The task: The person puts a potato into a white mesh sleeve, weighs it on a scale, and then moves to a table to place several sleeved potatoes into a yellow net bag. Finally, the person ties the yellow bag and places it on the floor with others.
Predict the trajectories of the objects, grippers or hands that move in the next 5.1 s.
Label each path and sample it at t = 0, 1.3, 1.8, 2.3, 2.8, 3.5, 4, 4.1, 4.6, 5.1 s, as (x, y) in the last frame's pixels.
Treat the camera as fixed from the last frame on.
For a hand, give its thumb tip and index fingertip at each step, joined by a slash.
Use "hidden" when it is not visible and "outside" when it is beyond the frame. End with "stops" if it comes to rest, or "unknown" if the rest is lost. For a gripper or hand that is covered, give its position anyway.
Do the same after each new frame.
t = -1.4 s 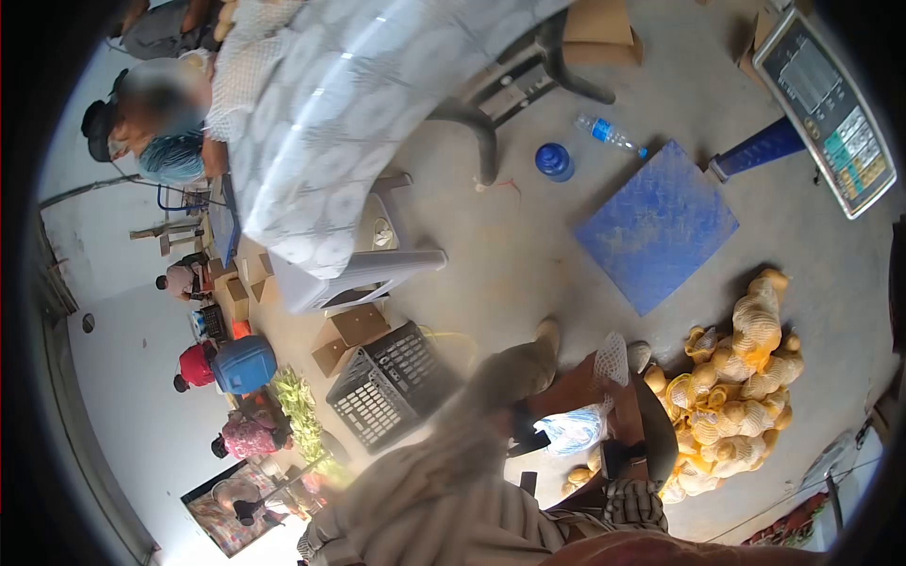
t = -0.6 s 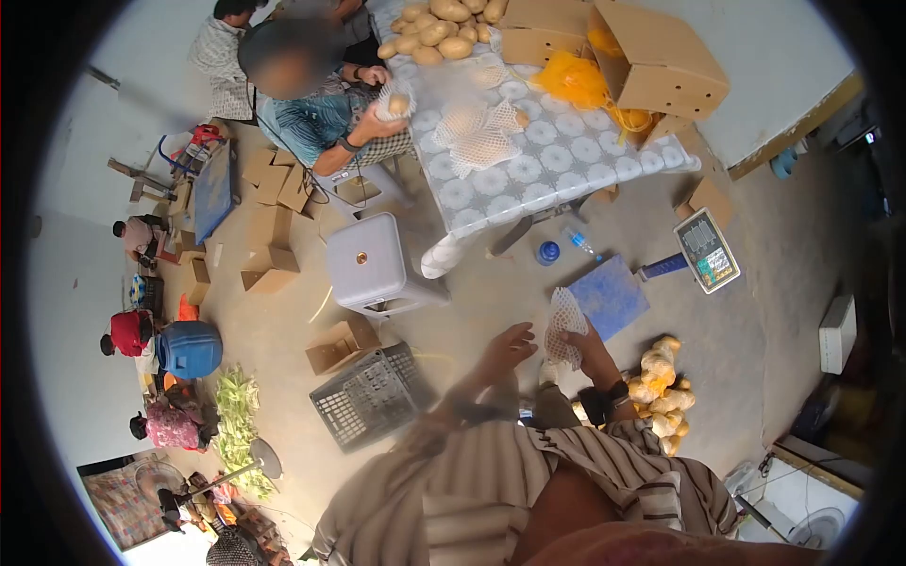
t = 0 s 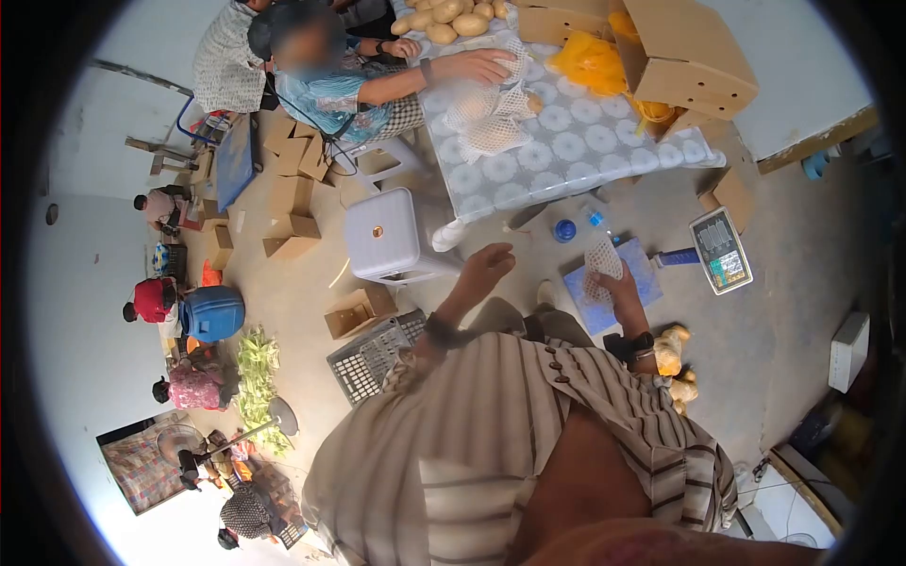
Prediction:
potato in white mesh sleeve: (602, 265) (499, 163) (494, 164) (491, 175) (490, 178) (506, 161) stops
yellow net bag: (586, 62) (586, 62) (586, 62) (586, 62) (586, 62) (586, 62) (586, 62) (586, 62) (586, 62) (536, 45)
left hand: (510, 262)/(507, 247) (376, 148)/(381, 145) (353, 178)/(358, 176) (369, 153)/(372, 154) (419, 149)/(420, 151) (428, 116)/(437, 113) (495, 87)/(508, 70) (516, 82)/(530, 64) (574, 74)/(580, 75) (521, 48)/(526, 45)
right hand: (597, 276)/(601, 258) (481, 160)/(500, 138) (484, 159)/(502, 136) (488, 159)/(506, 132) (490, 165)/(508, 136) (470, 156)/(487, 141) (468, 162)/(486, 147) stops

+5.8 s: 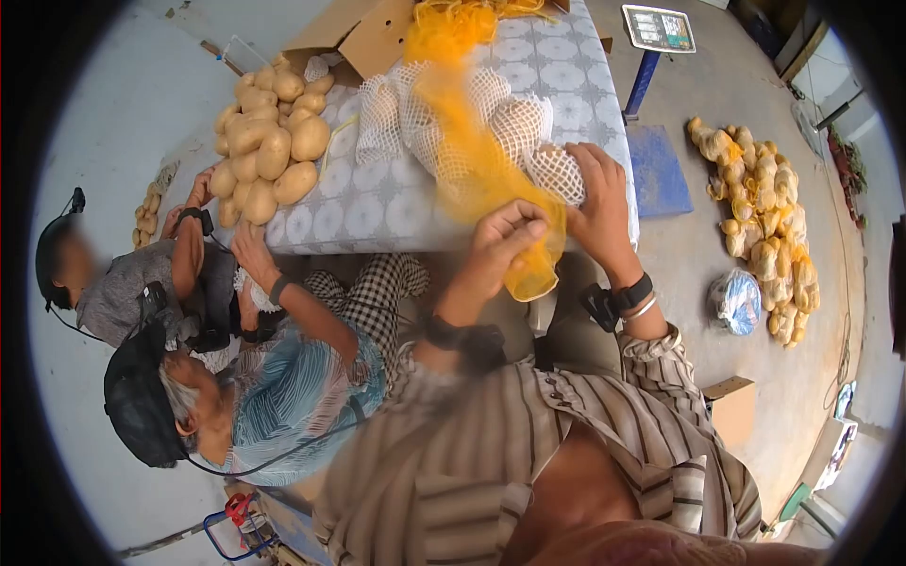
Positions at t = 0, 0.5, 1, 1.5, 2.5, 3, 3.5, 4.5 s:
yellow net bag: (488, 177) (483, 217) (486, 214) (488, 216) (522, 275) (539, 285) (551, 270) (540, 273)
left hand: (538, 219)/(542, 214) (519, 234)/(524, 225) (518, 242)/(522, 232) (528, 247)/(535, 240) (465, 239)/(447, 209) (524, 281)/(534, 248) (541, 284)/(536, 268) (512, 266)/(516, 255)
right hand: (571, 198)/(574, 147) (567, 202)/(584, 146) (574, 212)/(601, 158) (547, 259)/(547, 234) (576, 309)/(571, 298) (557, 280)/(552, 280) (570, 260)/(567, 255) (572, 259)/(556, 250)

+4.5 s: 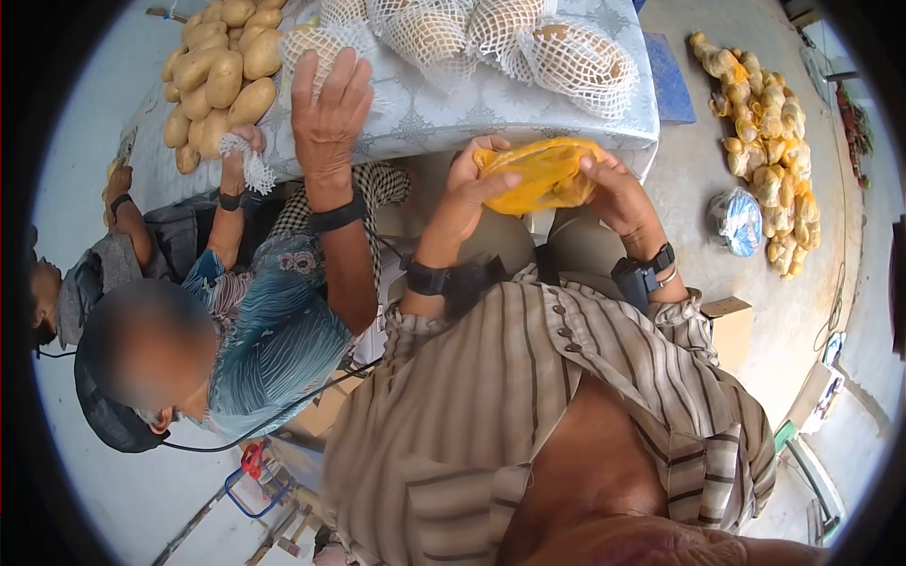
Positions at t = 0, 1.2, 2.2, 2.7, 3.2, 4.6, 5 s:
potato in white mesh sleeve: (580, 62) (580, 62) (580, 62) (580, 62) (580, 62) (580, 62) (554, 53)
yellow net bag: (539, 174) (546, 184) (529, 185) (522, 182) (527, 182) (496, 182) (488, 185)
left hand: (505, 165)/(509, 152) (523, 205)/(528, 162) (501, 181)/(504, 164) (502, 169)/(508, 155) (504, 174)/(509, 161) (464, 164)/(475, 170) (464, 170)/(470, 165)
right hand: (581, 157)/(559, 146) (577, 163)/(559, 156) (550, 178)/(537, 168) (542, 184)/(534, 171) (547, 175)/(535, 158) (613, 136)/(627, 95) (568, 83)/(572, 17)

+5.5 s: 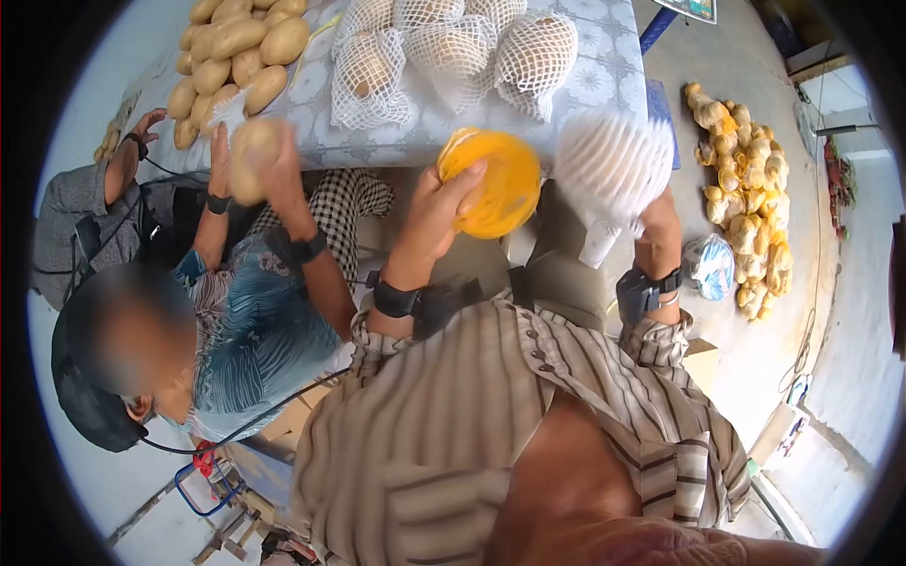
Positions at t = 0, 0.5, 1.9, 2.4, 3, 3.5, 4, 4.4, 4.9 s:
potato in white mesh sleeve: (613, 163) (524, 222) (581, 154) (586, 153) (585, 143) (575, 152) (570, 182) (573, 171) (591, 129)
yellow net bag: (491, 181) (513, 152) (565, 141) (572, 124) (577, 123) (576, 113) (553, 115) (543, 112) (582, 129)
left hand: (473, 166)/(486, 160) (542, 188)/(546, 172) (594, 202)/(610, 182) (590, 174)/(600, 150) (580, 172)/(584, 117) (567, 145)/(564, 108) (559, 126)/(553, 109) (554, 128)/(560, 105) (598, 193)/(609, 171)
right hand: (622, 204)/(608, 134) (547, 252)/(533, 178) (548, 199)/(565, 138) (620, 145)/(591, 130) (594, 135)/(602, 107) (582, 138)/(590, 107) (596, 183)/(576, 137) (581, 165)/(570, 131) (597, 167)/(603, 131)

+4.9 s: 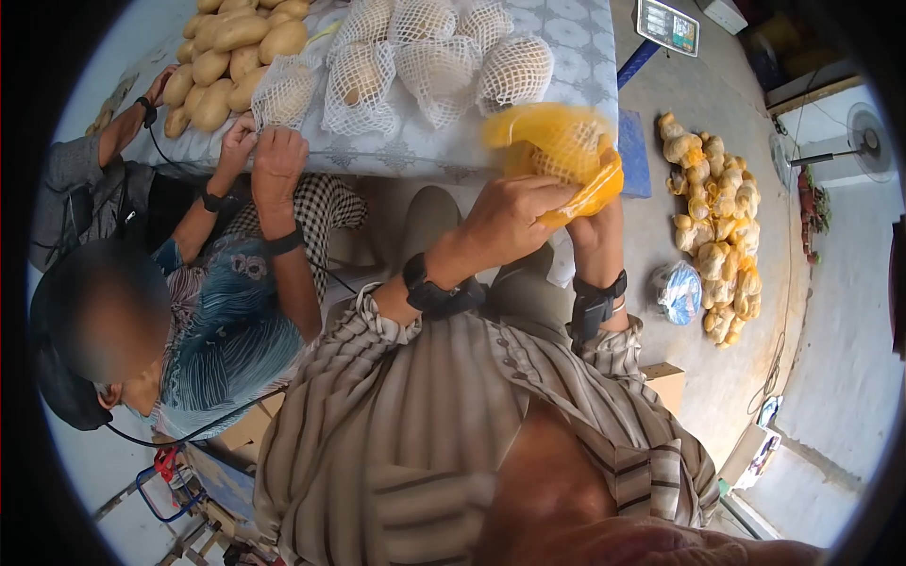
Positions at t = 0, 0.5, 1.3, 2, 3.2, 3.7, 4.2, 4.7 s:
potato in white mesh sleeve: (566, 153) (570, 109) (573, 101) stops
yellow net bag: (558, 153) (578, 131) (574, 130) (553, 121) (575, 129) (565, 122) (579, 124) (575, 137)
potato in white mesh sleeve: (515, 72) (515, 72) (515, 72) (516, 52) (509, 61) (579, 228) (551, 173) (537, 196)
left hand: (569, 213)/(581, 193) (566, 187)/(573, 170) (538, 156)/(568, 119) (530, 65)/(519, 27) (529, 81)/(490, 17) (571, 233)/(594, 186) (511, 167)/(551, 146) (528, 181)/(542, 149)
right hand: (570, 189)/(577, 155) (574, 130)/(575, 129) (580, 175)/(602, 128) (561, 156)/(576, 89) (594, 141)/(584, 134) (599, 158)/(592, 141) (599, 182)/(589, 160) (576, 205)/(561, 188)

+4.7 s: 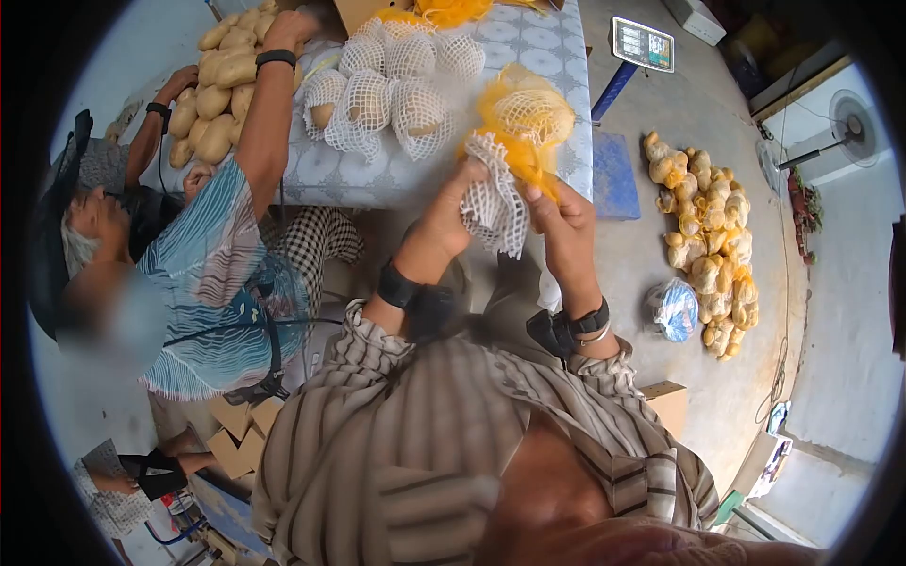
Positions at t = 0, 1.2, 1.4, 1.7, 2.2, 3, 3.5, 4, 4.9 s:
potato in white mesh sleeve: (535, 116) (540, 102) (549, 86) (559, 81) (556, 81) (556, 81) (556, 81) (556, 81) (567, 83)
yellow net bag: (525, 127) (508, 137) (512, 128) (524, 126) (522, 130) (523, 133) (523, 130) (530, 116) (519, 115)
potato in white mesh sleeve: (498, 187) (522, 139) (528, 122) (531, 111) (524, 105) (524, 105) (524, 105) (524, 105) (539, 96)
potato in white mesh sleeve: (361, 110) (361, 110) (361, 110) (361, 110) (361, 110) (360, 98) (378, 153) (509, 191) (500, 114)
left hand: (487, 171)/(502, 147) (519, 183)/(516, 165) (536, 157)/(527, 151) (535, 149)/(528, 145) (414, 99)/(414, 84) (381, 104)/(363, 65) (326, 143)/(367, 126) (502, 160)/(526, 155) (528, 144)/(521, 120)
right hand: (531, 187)/(519, 177) (529, 187)/(514, 189) (523, 191)/(511, 198) (559, 168)/(547, 178) (561, 159)/(549, 162) (561, 163)/(548, 165) (564, 157)/(550, 160) (567, 180)/(551, 184) (550, 161)/(538, 167)

